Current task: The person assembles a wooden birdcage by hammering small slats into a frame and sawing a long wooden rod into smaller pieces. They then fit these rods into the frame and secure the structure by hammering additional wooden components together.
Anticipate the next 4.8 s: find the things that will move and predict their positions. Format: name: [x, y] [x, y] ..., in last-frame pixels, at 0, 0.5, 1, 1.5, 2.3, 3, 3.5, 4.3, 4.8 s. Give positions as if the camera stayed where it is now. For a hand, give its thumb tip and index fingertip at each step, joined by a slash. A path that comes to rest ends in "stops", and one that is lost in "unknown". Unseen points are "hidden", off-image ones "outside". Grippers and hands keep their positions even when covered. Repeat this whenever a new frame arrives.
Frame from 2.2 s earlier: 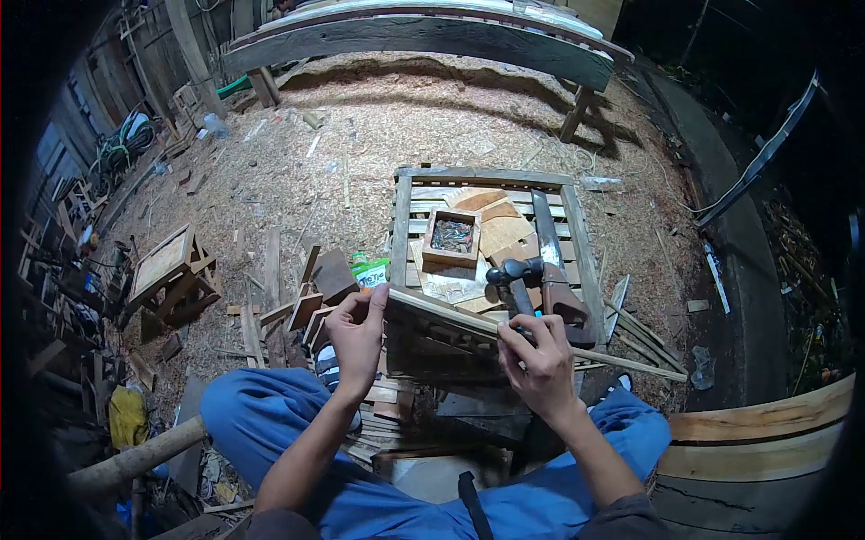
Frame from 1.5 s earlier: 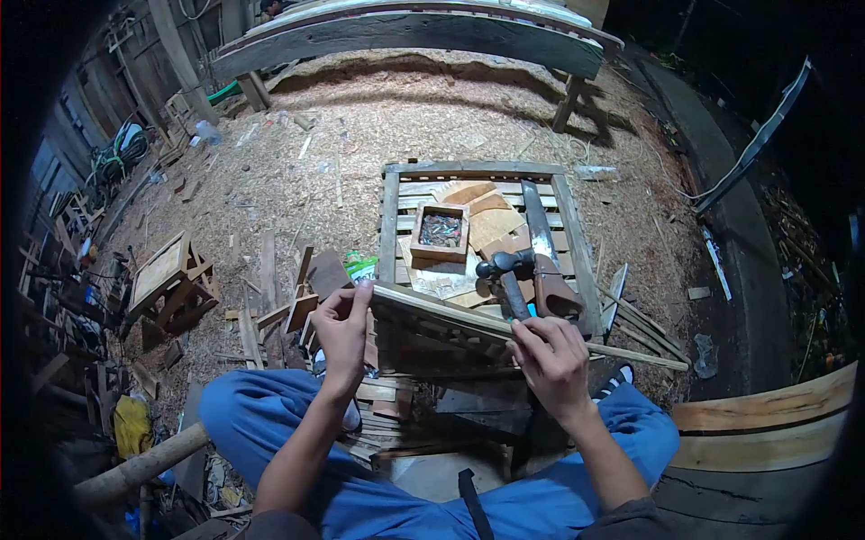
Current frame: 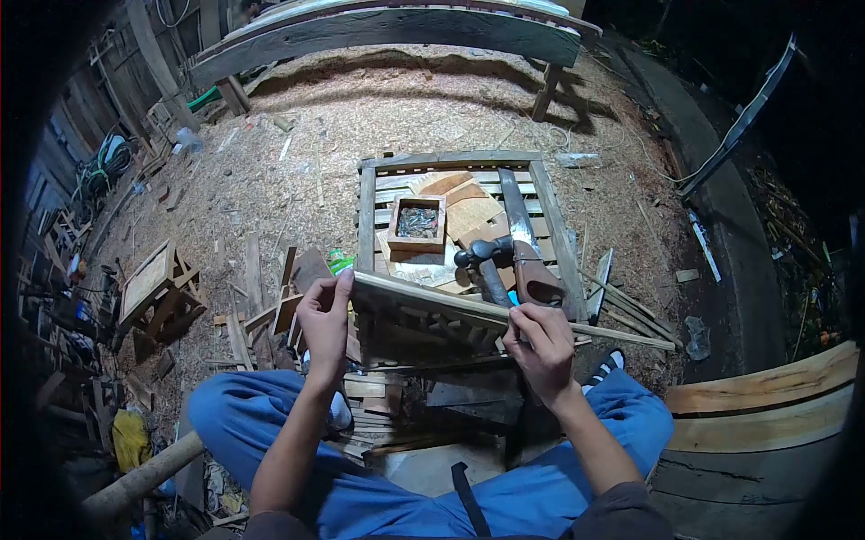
long thin wooden rod: [514, 316] [516, 311] [491, 332] [494, 335] [487, 339] stops
wooden birdcage frame with slat pattern: [422, 324] [432, 288] stops
left hand: [345, 275]/[351, 279] [403, 310]/[375, 273] [473, 345]/[478, 324] [476, 345]/[475, 331] [469, 349]/[464, 334] [471, 350]/[464, 335] [468, 351]/[461, 336] stops
right hand: [514, 327]/[516, 310] [526, 328]/[532, 310] [494, 349]/[498, 332] [489, 352]/[491, 332] [482, 354]/[485, 336] [485, 352]/[494, 337] [484, 352]/[491, 338] [483, 354]/[486, 337] [480, 356]/[490, 347]

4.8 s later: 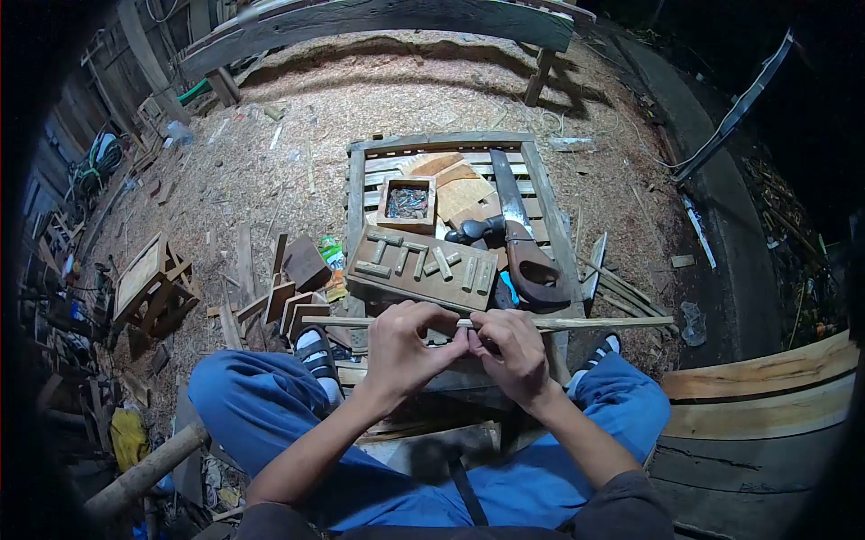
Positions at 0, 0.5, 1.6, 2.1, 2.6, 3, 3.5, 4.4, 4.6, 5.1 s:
long thin wooden rod: [484, 324] [488, 324] [490, 325] [494, 309] [533, 315] [546, 279] [525, 231] [533, 213] [526, 179] [403, 197]
hand saw with brown handle: [518, 228] [518, 228] [518, 228] [518, 228] [518, 228] [518, 228] [522, 214] [531, 200] [530, 199] [455, 183]
left hand: [456, 333]/[450, 321] [456, 334]/[449, 321] [458, 335]/[450, 323] [450, 318]/[441, 308] [496, 319]/[486, 308] [526, 281]/[516, 271] [503, 232]/[494, 227] [500, 219]/[493, 214] [489, 190]/[478, 185] [376, 209]/[368, 209]
right hand: [472, 337]/[482, 327] [475, 342]/[480, 329] [473, 345]/[477, 331] [482, 329]/[491, 310] [544, 327]/[556, 304] [548, 290]/[556, 277] [514, 280]/[527, 248] [532, 268]/[537, 222] [535, 242]/[545, 213] [429, 246]/[428, 205]

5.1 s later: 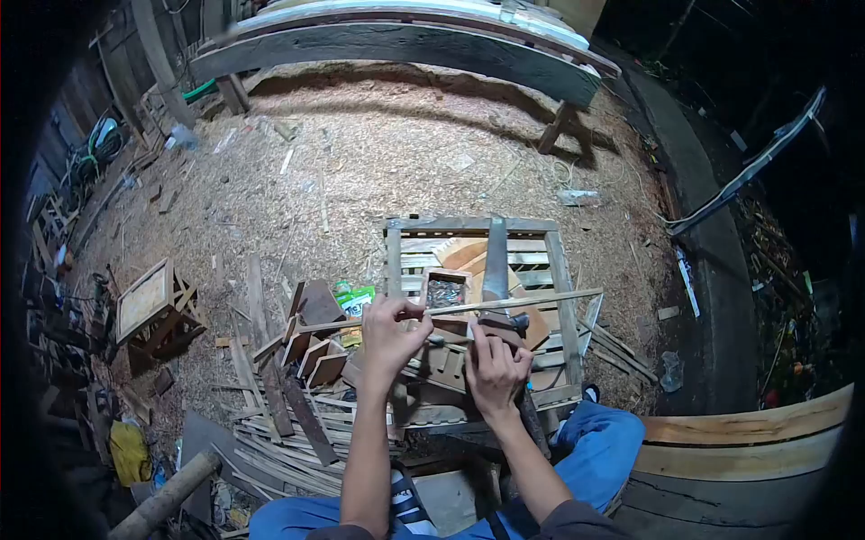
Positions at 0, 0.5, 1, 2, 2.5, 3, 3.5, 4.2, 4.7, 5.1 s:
long thin wooden rod: [451, 309] [448, 306] [468, 318] [552, 351] [547, 363] [524, 354] [550, 347] [578, 385] [588, 396] [588, 393]
hand saw with brown handle: [495, 294] [492, 286] [477, 279] [590, 345] [594, 349] [574, 334] [609, 365] [682, 402] [615, 407] [612, 413]
ball-peen hammer: [527, 398] [527, 398] [527, 398] [530, 350] [527, 346] [507, 324] stops
left hand: [426, 319]/[417, 315] [422, 314]/[413, 309] [431, 331]/[423, 324] [530, 361]/[517, 354] [520, 368]/[511, 362] [498, 364]/[488, 354] [527, 354]/[517, 349] [574, 385]/[564, 382] [581, 400]/[575, 392] [572, 397]/[566, 355]
right hand: [469, 350]/[475, 322] [469, 349]/[470, 334] [461, 349]/[467, 335] [563, 391]/[569, 381] [559, 390]/[572, 377] [537, 361]/[549, 358] [595, 407]/[611, 391] [646, 440]/[663, 437] [601, 443]/[617, 433] [597, 453]/[613, 442]

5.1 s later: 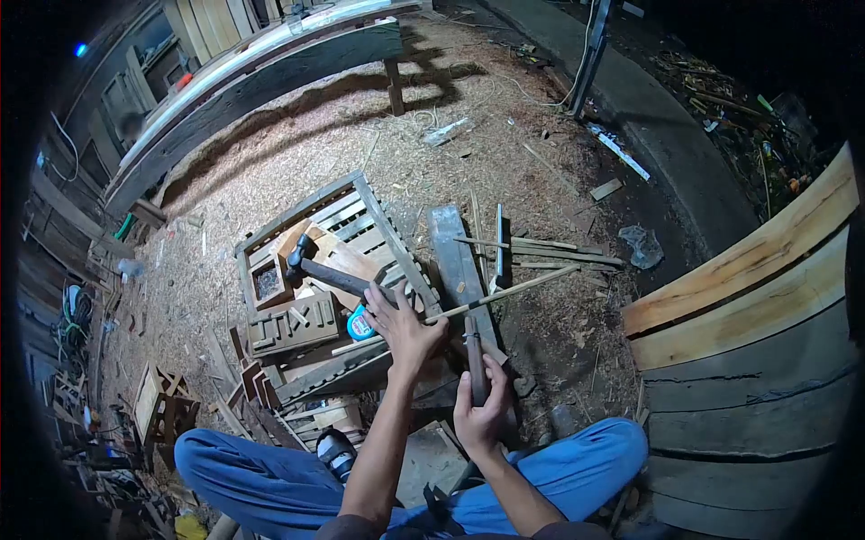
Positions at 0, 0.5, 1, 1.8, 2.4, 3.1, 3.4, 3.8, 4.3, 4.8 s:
hand saw with brown handle: [470, 321] [455, 325] [454, 329] [453, 333] [453, 331] [453, 331] [457, 336] [459, 339] [453, 333] [460, 347]
left hand: [441, 321]/[399, 281] [444, 318]/[384, 273] [447, 319]/[386, 277] [443, 321]/[400, 280] [437, 335]/[433, 316] stops
right hand: [465, 376]/[484, 356] [467, 387]/[489, 360] [464, 384]/[477, 364] [465, 386]/[476, 371] [465, 384]/[477, 371] [466, 384]/[478, 370] [470, 390]/[478, 378] [478, 393]/[485, 380] [470, 388]/[477, 376] [476, 403]/[485, 392]

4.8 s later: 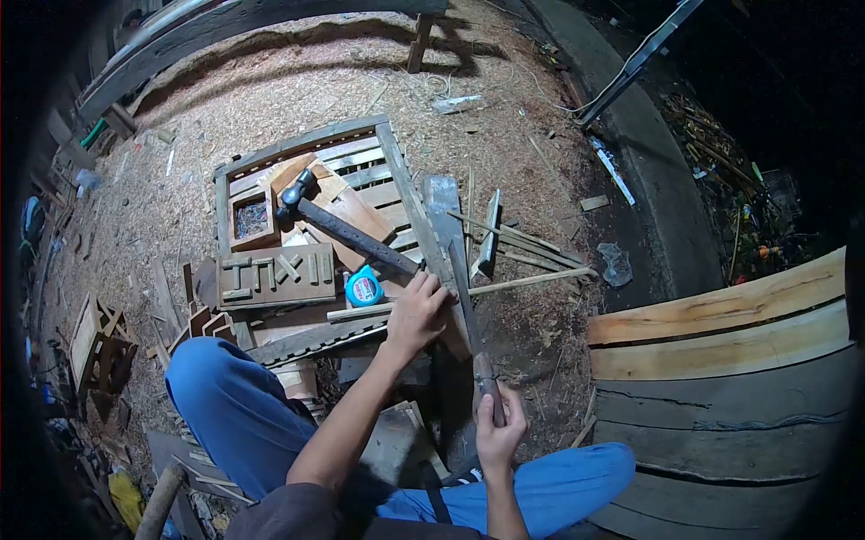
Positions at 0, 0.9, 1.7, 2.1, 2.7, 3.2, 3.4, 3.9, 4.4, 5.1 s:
hand saw with brown handle: [474, 333] [468, 307] [466, 303] [472, 319] [474, 341] [468, 310] [475, 352] [472, 334] [468, 309] [472, 312]
right hand: [486, 395]/[493, 383] [481, 371]/[485, 362] [479, 353]/[483, 349] [486, 373]/[486, 371] [486, 395]/[489, 390] [482, 369]/[481, 368] [487, 407]/[489, 403] [481, 389]/[480, 385] [480, 359]/[480, 360] [476, 359]/[479, 359]

